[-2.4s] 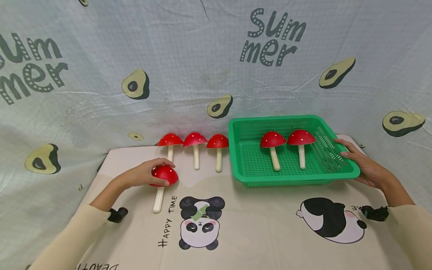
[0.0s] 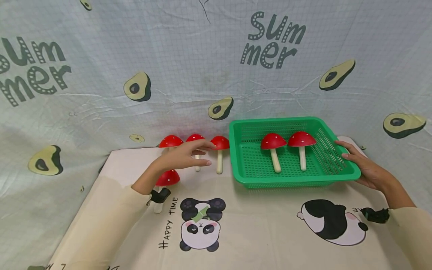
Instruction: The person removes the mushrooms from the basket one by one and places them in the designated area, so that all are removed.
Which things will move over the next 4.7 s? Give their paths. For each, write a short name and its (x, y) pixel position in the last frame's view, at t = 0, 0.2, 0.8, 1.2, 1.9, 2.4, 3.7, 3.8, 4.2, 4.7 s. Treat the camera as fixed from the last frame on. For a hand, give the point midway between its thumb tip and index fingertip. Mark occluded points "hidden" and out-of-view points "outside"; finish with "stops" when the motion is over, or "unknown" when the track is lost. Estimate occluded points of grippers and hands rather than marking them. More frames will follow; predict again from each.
left hand: (210, 158) (215, 156) (226, 149) (238, 140) (259, 129) (265, 129) (269, 134) stops

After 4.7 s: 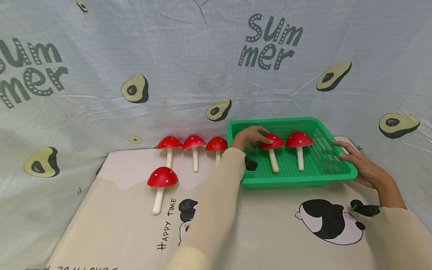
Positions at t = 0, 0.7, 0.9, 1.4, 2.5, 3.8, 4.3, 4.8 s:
red-capped toy mushroom: (272, 148) (268, 147) (266, 143) (264, 124) (250, 128) (231, 136) (230, 140) (225, 142)
left hand: (268, 137) (268, 136) (268, 131) (265, 112) (259, 116) (240, 124) (238, 128) (234, 132)

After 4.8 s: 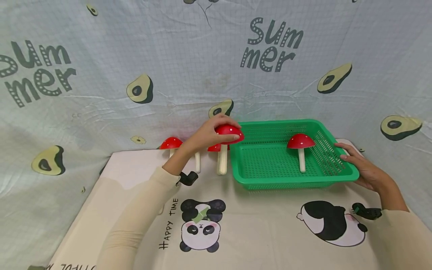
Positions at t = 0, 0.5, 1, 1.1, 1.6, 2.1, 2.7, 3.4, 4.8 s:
red-capped toy mushroom: (226, 142) (216, 145) (209, 146) (208, 147) (206, 148) (201, 155) (197, 166) (196, 172) (195, 178)
left hand: (235, 133) (225, 137) (218, 137) (217, 137) (213, 140) (207, 149) (203, 159) (202, 167) (202, 172)

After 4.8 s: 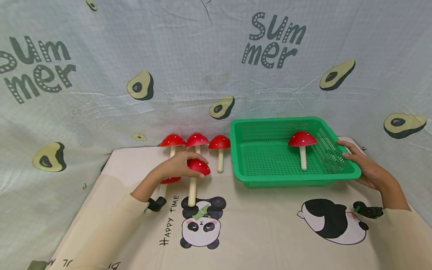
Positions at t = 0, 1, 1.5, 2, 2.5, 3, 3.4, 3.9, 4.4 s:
red-capped toy mushroom: (196, 175) (194, 180) (194, 180) (195, 179) (194, 180) (190, 186) stops
left hand: (202, 170) (203, 173) (200, 175) (201, 173) (200, 172) (204, 166) (212, 161) (227, 154) (243, 143)

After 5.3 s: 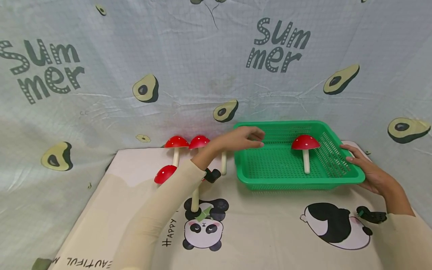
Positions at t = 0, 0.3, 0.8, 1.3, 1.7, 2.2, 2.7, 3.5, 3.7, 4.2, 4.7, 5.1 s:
red-capped toy mushroom: (306, 149) (306, 149) (306, 149) (306, 149) (306, 149) (306, 149) (306, 148) (308, 153) (306, 154) (307, 154) (300, 146) (296, 143)
left hand: (262, 141) (266, 138) (279, 135) (286, 137) (294, 139) (301, 140) (305, 140) (306, 146) (303, 147) (305, 145) (303, 138) (299, 133)

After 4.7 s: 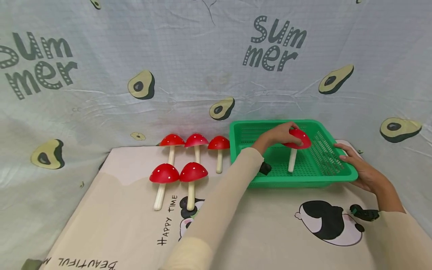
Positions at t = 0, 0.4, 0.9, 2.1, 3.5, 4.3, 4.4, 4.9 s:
red-capped toy mushroom: (296, 146) (291, 142) (286, 138) (279, 129) (252, 138) (238, 144) (235, 145) (226, 148)
left hand: (298, 137) (295, 133) (288, 128) (284, 117) (259, 126) (246, 134) (244, 134) (236, 139)

